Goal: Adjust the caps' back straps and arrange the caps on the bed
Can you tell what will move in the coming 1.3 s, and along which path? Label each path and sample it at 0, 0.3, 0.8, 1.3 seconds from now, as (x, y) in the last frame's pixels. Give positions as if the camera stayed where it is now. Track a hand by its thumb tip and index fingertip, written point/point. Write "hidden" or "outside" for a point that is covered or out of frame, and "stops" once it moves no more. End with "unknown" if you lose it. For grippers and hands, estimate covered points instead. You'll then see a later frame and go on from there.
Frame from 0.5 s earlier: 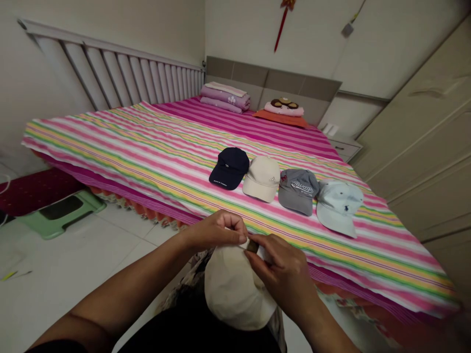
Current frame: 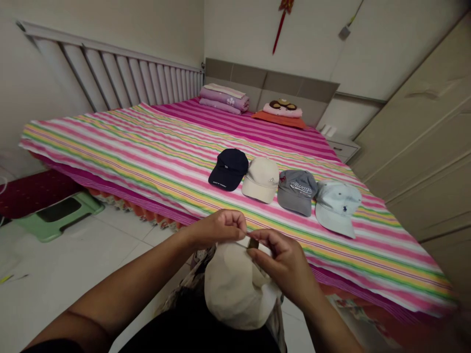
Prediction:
white CK baseball cap: (241, 285) (242, 285) (243, 286) (245, 274)
left hand: (248, 234)/(243, 234) (256, 229)/(256, 239) (253, 242)/(249, 242) (246, 229)/(244, 232)
right hand: (251, 247)/(248, 239) (267, 224)/(263, 236) (256, 244)/(259, 240) (270, 239)/(263, 249)

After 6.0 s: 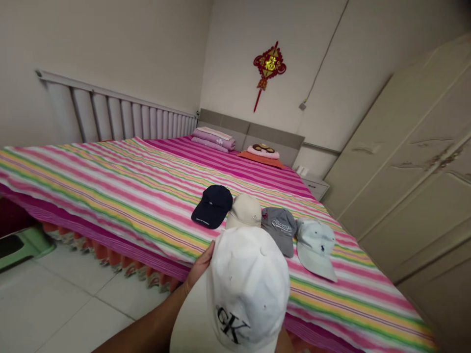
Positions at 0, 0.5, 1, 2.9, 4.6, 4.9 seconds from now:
white CK baseball cap: (237, 292) (232, 294) (225, 288) (180, 195) (184, 198) (184, 198)
left hand: (220, 243)/(244, 245) (214, 243)/(240, 243) (212, 239)/(238, 237) (164, 208)/(165, 199) (162, 197)/(164, 198) (165, 199)/(163, 199)

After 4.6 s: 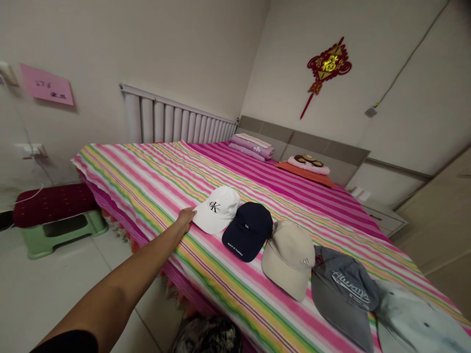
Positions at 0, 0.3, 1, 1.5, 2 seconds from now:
left hand: (195, 206)/(197, 206) (197, 209)/(196, 208) (225, 241)/(222, 247) (236, 249)/(234, 250) (208, 229)/(208, 231)

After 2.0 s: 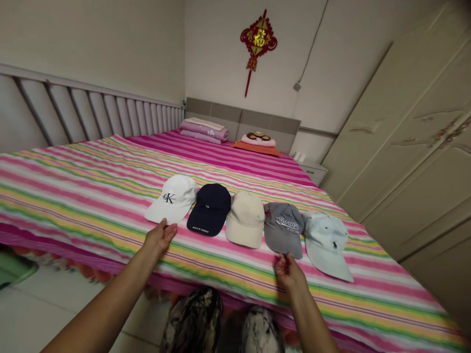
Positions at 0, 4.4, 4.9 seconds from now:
white CK baseball cap: (173, 200) (173, 203) (183, 212)
left hand: (166, 223)/(166, 224) (163, 221)/(163, 221) (185, 254)/(183, 240)

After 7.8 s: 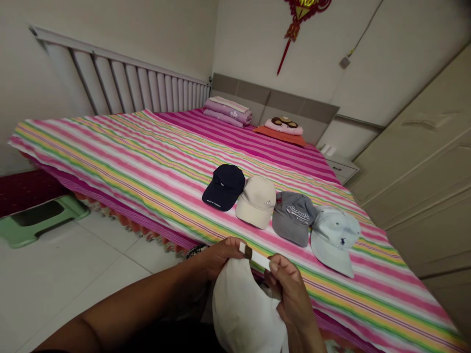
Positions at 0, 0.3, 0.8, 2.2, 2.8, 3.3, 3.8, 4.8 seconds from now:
white CK baseball cap: (246, 308) (244, 304) (238, 297) (224, 263) (166, 237) (159, 228) (188, 180) (201, 184)
navy baseball cap: (224, 186) (224, 186) (224, 186) (224, 186) (224, 186) (218, 172) (264, 170) (263, 208)
left hand: (246, 260)/(244, 257) (243, 247)/(240, 251) (235, 238)/(235, 244) (191, 263)/(206, 251) (139, 257)/(143, 245) (134, 250)/(145, 232) (169, 189)/(174, 179) (186, 186)/(187, 186)
right hand: (270, 261)/(273, 274) (285, 256)/(288, 269) (279, 247)/(279, 261) (257, 213)/(257, 210) (231, 207)/(227, 212) (229, 187)/(228, 188) (276, 204)/(282, 195) (280, 241)/(281, 229)

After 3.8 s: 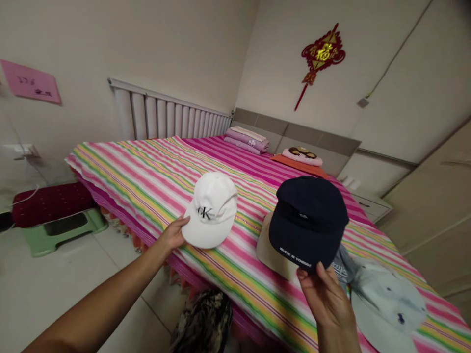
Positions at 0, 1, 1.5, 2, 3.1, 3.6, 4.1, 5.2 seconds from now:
white CK baseball cap: (211, 210) (221, 213) stops
navy baseball cap: (308, 222) (303, 264) (287, 282) (266, 336) outside outside outside (254, 336)
left hand: (192, 218)/(197, 207) (206, 214)/(207, 213) (233, 225)/(239, 235) (261, 280)/(271, 268) (287, 326)/(286, 316) (292, 347)/(290, 337) (275, 300)/(272, 304) (226, 269)/(235, 270)
right hand: (316, 258)/(321, 245) (324, 312)/(320, 290) (315, 342)/(302, 308) outside/(293, 332) (306, 325)/(304, 337) (305, 334)/(305, 351) (339, 329)/(338, 348) (294, 325)/(290, 296)

